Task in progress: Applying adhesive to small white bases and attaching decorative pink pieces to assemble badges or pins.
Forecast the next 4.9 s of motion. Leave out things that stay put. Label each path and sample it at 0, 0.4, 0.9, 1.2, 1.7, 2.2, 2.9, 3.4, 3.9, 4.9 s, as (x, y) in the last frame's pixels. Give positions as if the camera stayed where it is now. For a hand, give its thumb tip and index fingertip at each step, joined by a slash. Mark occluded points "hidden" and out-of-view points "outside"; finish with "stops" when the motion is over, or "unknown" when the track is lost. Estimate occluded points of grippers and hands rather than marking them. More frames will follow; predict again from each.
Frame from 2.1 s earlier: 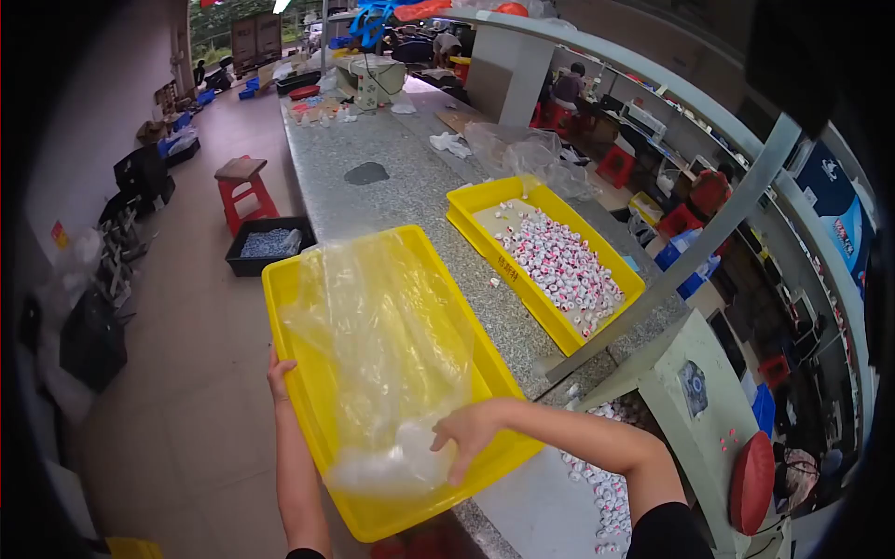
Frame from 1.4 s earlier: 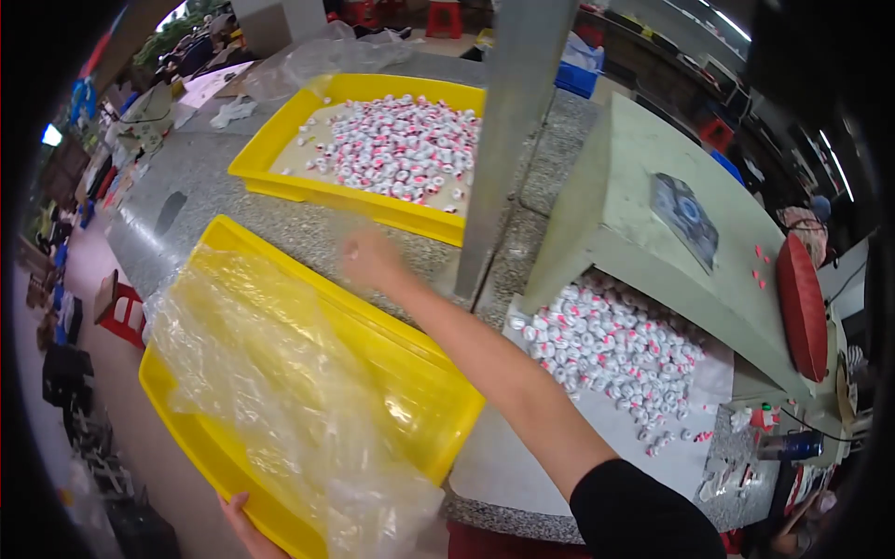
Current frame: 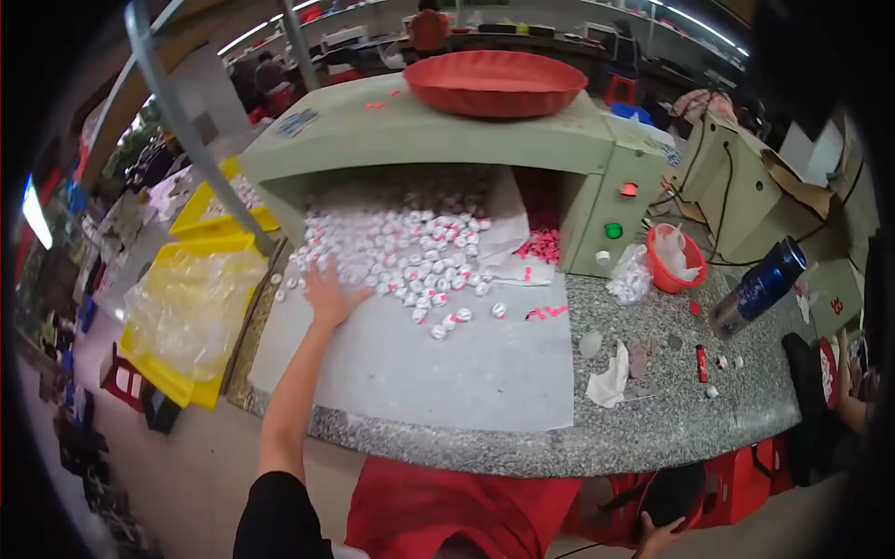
left hand: (369, 293)/(330, 255) (371, 269)/(329, 241) (378, 193)/(367, 180) (353, 229)/(345, 208) (332, 285)/(310, 248) (286, 246)/(290, 226) (331, 285)/(317, 250) (337, 286)/(329, 264) (354, 234)/(346, 215) (192, 327)/(177, 317)
right hand: (650, 513)/(691, 508) (457, 368)/(464, 316) (390, 192)/(398, 178) (378, 201)/(392, 186) (342, 263)/(329, 245) (366, 185)/(361, 172) (348, 273)/(344, 248) (347, 275)/(348, 255) (361, 233)/(365, 212) (338, 278)/(336, 271)

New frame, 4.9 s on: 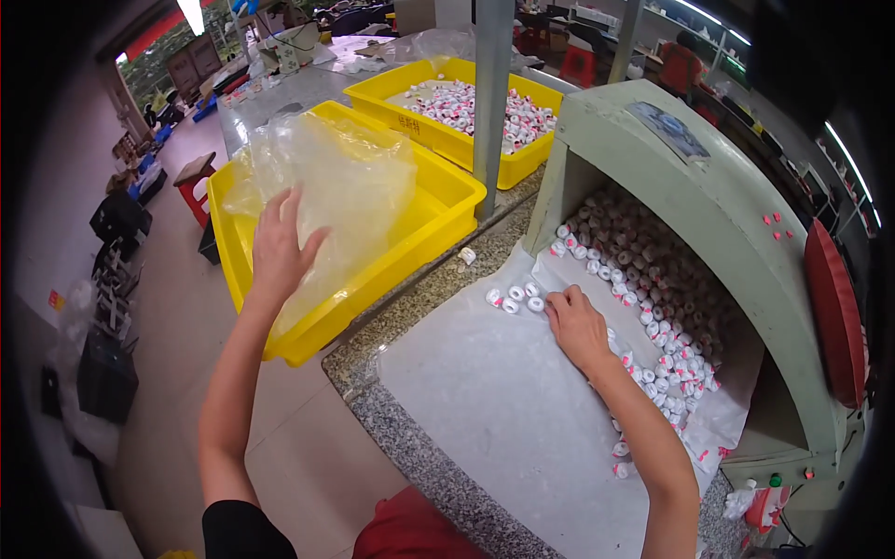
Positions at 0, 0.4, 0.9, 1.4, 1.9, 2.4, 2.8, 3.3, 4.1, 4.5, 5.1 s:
red scalloped plate: (835, 313) (835, 313) (835, 313) (835, 313) (835, 313) (835, 313) (835, 313) (836, 310) (840, 310) (852, 311) (465, 393)
left hand: (322, 239)/(308, 212) (285, 224)/(286, 212) (357, 261)/(358, 258) (509, 274)/(503, 255) (592, 317)/(607, 283) (650, 260)/(651, 235) (641, 282)/(639, 245) (598, 266)/(607, 258) (614, 374)/(615, 369) (790, 195)/(789, 180) (350, 256)/(336, 225)
right hand: (549, 314)/(552, 304) (625, 257)/(635, 239) (499, 308)/(511, 294) (625, 304)/(643, 281) (606, 285)/(614, 282) (632, 355)/(628, 350) (599, 366)/(597, 364) (834, 289)/(847, 265) (857, 344)/(867, 331) (850, 380)/(862, 364) (480, 496)/(463, 470)

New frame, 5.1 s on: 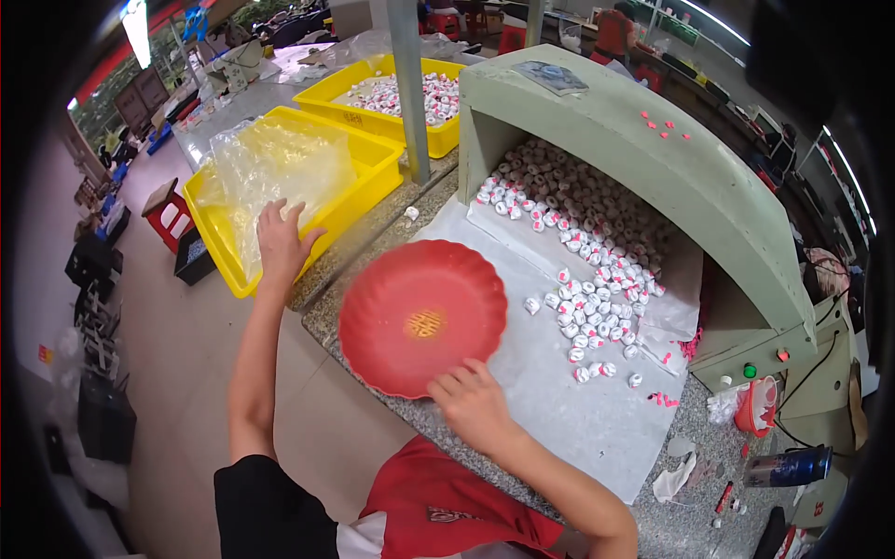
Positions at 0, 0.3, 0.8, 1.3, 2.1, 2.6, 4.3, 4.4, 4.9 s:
red scalloped plate: (422, 319) (414, 306) (436, 285) stops
crumpled white paper liner: (674, 300) (674, 300) (674, 300) (674, 300) (646, 274) (663, 284) stops
small white and pink base: (411, 214) (412, 215) (498, 229) hidden hidden hidden hidden hidden hidden
left hand: (315, 226)/(300, 202) (401, 214)/(411, 209) (483, 211)/(505, 215) (646, 274)/(654, 253) (654, 249)/(660, 241) (487, 361)/(497, 314) (584, 364)/(597, 351) (609, 376)/(625, 365) (575, 359)/(602, 352)
right hand: (452, 410)/(431, 386) (438, 399)/(435, 373) (523, 409)/(525, 404) (583, 437)/(588, 431) (638, 312)/(652, 294) (616, 360)/(626, 341) (532, 520)/(539, 511) (542, 536)/(549, 526) (687, 469)/(701, 460)

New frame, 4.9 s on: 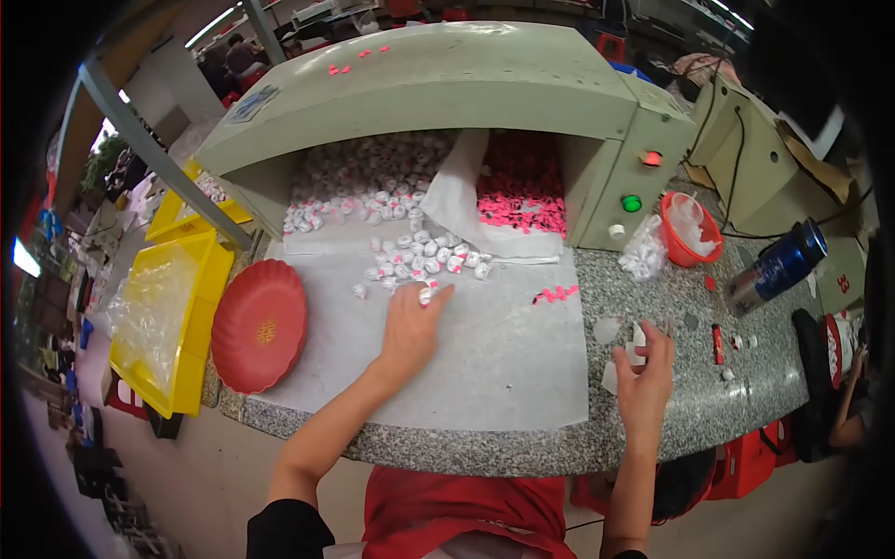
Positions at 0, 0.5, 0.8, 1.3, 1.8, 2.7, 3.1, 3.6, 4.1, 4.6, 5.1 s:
translucent glue bottle: (606, 330) (606, 330) (606, 330) (606, 330) (606, 330) (607, 332) (602, 337) (600, 339) (599, 338) (605, 357) (579, 394)
white base with pink sunglasses: hidden hidden hidden hidden hidden hidden hidden hidden (530, 159) (516, 342) (511, 373)
left hand: (428, 313)/(448, 291) (420, 330)/(403, 266) (411, 280)/(396, 242) (384, 172)/(373, 155) (334, 388)/(325, 370) (574, 306)/(571, 287) (562, 259)/(538, 257) (517, 120)/(515, 105) (519, 155)/(530, 148) (506, 346)/(521, 313) (495, 381)/(513, 353)
right hand: (626, 351)/(638, 332) (424, 257)/(429, 237) (408, 248)/(418, 231) (401, 181)/(410, 186) (432, 284)/(440, 253) (598, 340)/(618, 320) (599, 349)/(609, 328) (599, 354)/(607, 331) (596, 352)/(607, 331) (595, 366)/(601, 348) (575, 399)/(570, 380)

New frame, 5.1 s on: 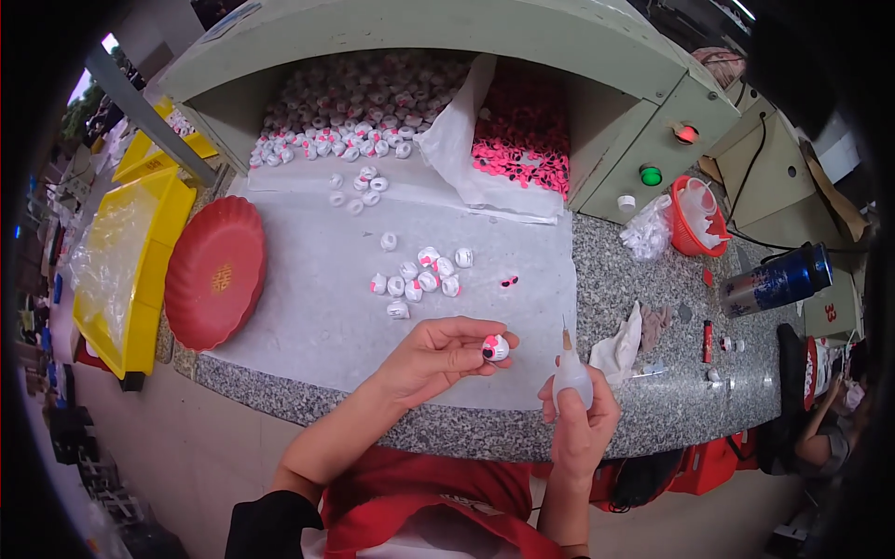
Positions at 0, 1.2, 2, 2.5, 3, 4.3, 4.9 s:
translucent glue bottle: (572, 382) (571, 389) (556, 396) (541, 405) (533, 413) (577, 407) (565, 440)
white base with pink sunglasses: (495, 348) (493, 352) (500, 354) (502, 362) (505, 363) (490, 353) (484, 345)
left hand: (476, 355)/(499, 324) (486, 367)/(499, 329) (487, 369)/(500, 324) (489, 374)/(504, 346) (492, 368)/(506, 340) (473, 357)/(490, 325) (470, 355)/(484, 323)
right hand: (566, 386)/(561, 363) (559, 395)/(577, 363) (515, 390)/(536, 370) (510, 377)/(522, 374) (503, 382)/(517, 378) (561, 415)/(589, 386) (543, 449)/(568, 412)

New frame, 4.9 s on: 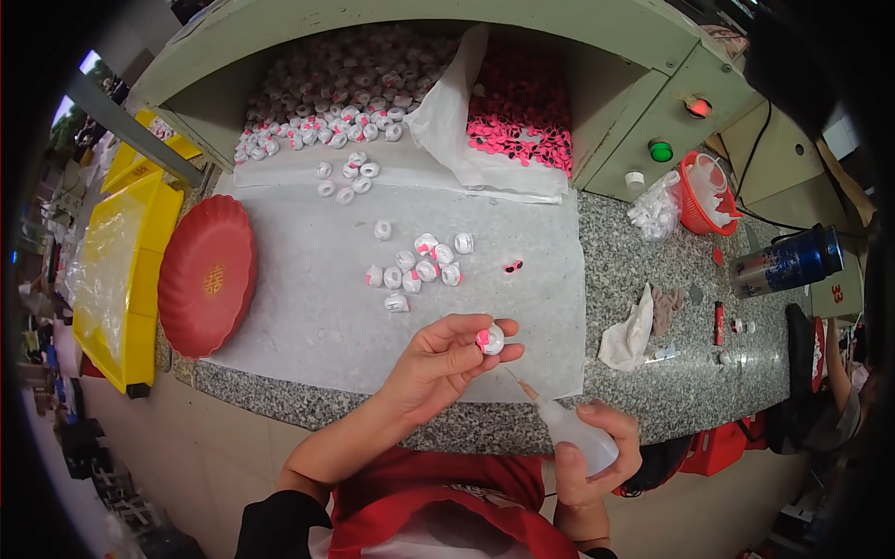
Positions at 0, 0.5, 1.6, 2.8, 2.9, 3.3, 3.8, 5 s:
translucent glue bottle: (578, 437) (554, 434) (547, 438) (558, 435) (589, 418) (638, 319) (641, 261) (625, 267)
left hand: (475, 351)/(489, 315) (475, 353)/(485, 328) (472, 358)/(480, 331) (473, 354)/(487, 323) (472, 350)/(487, 320) (472, 355)/(487, 325) (478, 354)/(488, 334) (484, 364)/(492, 339)
right hand: (556, 449)/(581, 409) (534, 441)/(554, 407) (534, 434)/(547, 407) (543, 433)/(562, 397) (573, 417)/(601, 370) (640, 320)/(648, 296) (637, 265)/(647, 255) (615, 329)/(632, 310)

